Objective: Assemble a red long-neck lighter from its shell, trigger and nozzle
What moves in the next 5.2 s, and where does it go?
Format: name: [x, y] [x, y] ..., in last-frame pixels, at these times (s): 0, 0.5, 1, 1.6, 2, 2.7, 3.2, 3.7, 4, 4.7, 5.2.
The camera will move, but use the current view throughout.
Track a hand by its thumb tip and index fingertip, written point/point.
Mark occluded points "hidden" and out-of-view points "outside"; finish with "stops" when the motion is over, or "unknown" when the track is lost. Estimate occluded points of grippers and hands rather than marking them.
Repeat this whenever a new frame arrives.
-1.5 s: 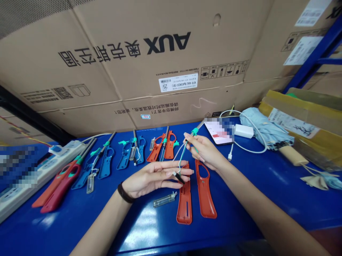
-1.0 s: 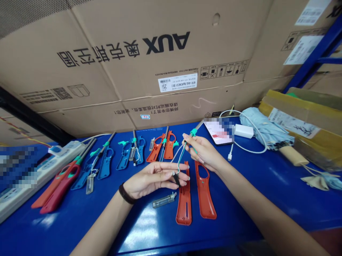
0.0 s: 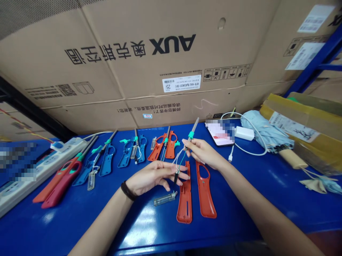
metal lighter nozzle with green collar and wired igniter: [189, 139] [188, 151] [188, 152] [187, 150] [187, 151] [186, 150] [186, 149] [185, 149] stops
green plastic trigger: hidden hidden [200, 160] [201, 188] [196, 185] [192, 186] [193, 185] [192, 185] [185, 194] [190, 200] [192, 184]
left hand: [179, 169]/[187, 168] [186, 181]/[188, 178] [187, 178]/[188, 176] [186, 181]/[187, 173] [186, 181]/[188, 173] [186, 180]/[186, 171] [186, 179]/[186, 174] [186, 179]/[186, 174] [185, 178]/[185, 173] [185, 174]/[183, 171] [186, 178]/[182, 176]
right hand: [183, 140]/[188, 152] [181, 151]/[187, 163] [193, 152]/[192, 151] [195, 189]/[201, 177] [193, 191]/[192, 183] [192, 192]/[189, 182] [194, 187]/[191, 185] [191, 187]/[190, 185] [183, 197]/[188, 196] [185, 197]/[200, 193] [186, 191]/[187, 182]

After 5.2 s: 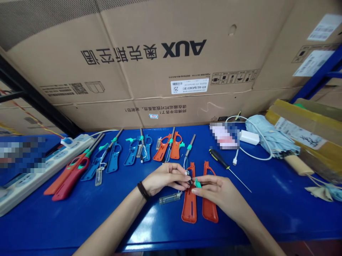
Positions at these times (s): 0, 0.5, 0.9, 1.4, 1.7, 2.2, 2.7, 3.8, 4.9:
green plastic trigger: [198, 184] [196, 191] [193, 187] [190, 187] [191, 187] [192, 187] [192, 186] [189, 188] [192, 186]
left hand: [192, 179]/[188, 176] [192, 177]/[189, 175] [192, 179]/[189, 177] [193, 173]/[188, 177] [193, 174]/[188, 177] [193, 173]/[188, 176] [193, 173]/[188, 177] [191, 178]/[190, 177] [190, 165]/[188, 176]
right hand: [192, 191]/[192, 182] [192, 195]/[196, 192] [193, 189]/[196, 184] [189, 188]/[199, 184] [190, 186]/[202, 185] [192, 183]/[205, 185] [193, 185]/[207, 187] [192, 187]/[205, 196] [192, 183]/[196, 183]

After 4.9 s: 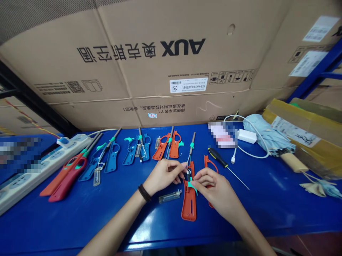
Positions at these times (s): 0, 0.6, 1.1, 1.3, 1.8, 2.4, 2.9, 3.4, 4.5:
green plastic trigger: [191, 185] [196, 186] [198, 179] [202, 178] [201, 174] [205, 175] [208, 186] [206, 178] [211, 194]
left hand: [189, 164]/[188, 175] [193, 173]/[187, 174] [193, 176]/[189, 176] [193, 176]/[188, 177] [192, 178]/[188, 179] [193, 172]/[187, 175] [191, 169]/[186, 176] [191, 170]/[186, 173] [192, 171]/[189, 171]
right hand: [191, 181]/[195, 182] [194, 182]/[195, 183] [196, 186]/[195, 175] [199, 179]/[196, 174] [198, 175]/[196, 169] [200, 174]/[197, 172] [206, 169]/[207, 185] [198, 174]/[195, 183] [193, 185]/[192, 188]

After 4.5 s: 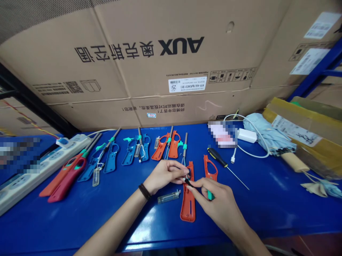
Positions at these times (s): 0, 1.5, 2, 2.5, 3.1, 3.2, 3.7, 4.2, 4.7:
green plastic trigger: [210, 195] [204, 174] [205, 172] [200, 168] [200, 159] [201, 161] [192, 182] [193, 184] [200, 175]
red lighter shell half with trigger loop: [211, 174] [218, 188] [218, 188] [216, 189] [214, 178] stops
left hand: [191, 171]/[188, 171] [191, 176]/[189, 173] [190, 174]/[187, 171] [189, 179]/[190, 174] [189, 173]/[189, 170] [189, 172]/[189, 170] [188, 171]/[188, 169] [187, 173]/[188, 170] [186, 177]/[189, 176]
right hand: [192, 186]/[191, 188] [192, 174]/[191, 182] [191, 171]/[191, 179] [187, 170]/[191, 176] [193, 157]/[191, 160] [200, 158]/[195, 159] [191, 183]/[187, 177] [191, 187]/[195, 183] [196, 174]/[195, 175]

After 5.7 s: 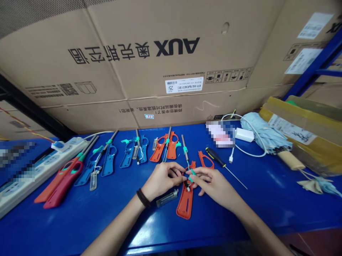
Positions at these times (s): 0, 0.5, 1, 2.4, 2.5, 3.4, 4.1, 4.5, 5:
metal lighter nozzle with green collar and wired igniter: [186, 153] [187, 153] [189, 153] [196, 154] [197, 154] [191, 153] stops
green plastic trigger: [192, 176] [195, 179] [193, 178] [199, 172] [198, 173] hidden hidden hidden hidden
red lighter shell half with slot: [185, 196] [184, 197] [186, 198] [198, 201] [199, 201] [181, 193] [177, 192] stops
left hand: [188, 178]/[186, 174] [187, 190]/[181, 185] [188, 181]/[186, 175] [190, 196]/[193, 185] [191, 194]/[192, 184] [181, 201]/[183, 190] [180, 200]/[181, 195] [180, 199]/[177, 188] [180, 199]/[178, 186]
right hand: [191, 177]/[188, 175] [192, 174]/[185, 175] [190, 173]/[183, 171] [199, 171]/[193, 170] [198, 172]/[192, 171] [184, 182]/[182, 181] [182, 181]/[185, 180] [182, 182]/[185, 181] [181, 185]/[180, 180]

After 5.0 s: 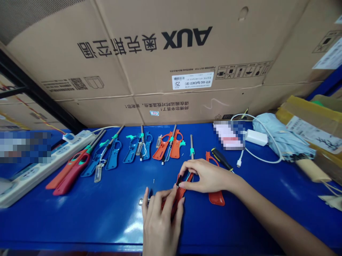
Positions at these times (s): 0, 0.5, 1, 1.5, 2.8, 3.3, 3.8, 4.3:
right hand: [182, 187]/[182, 180] [181, 176]/[183, 180] [177, 182]/[181, 181] [176, 178]/[185, 181] [180, 175]/[184, 179] [180, 175]/[181, 179] [187, 175]/[181, 176] [193, 161]/[183, 161]

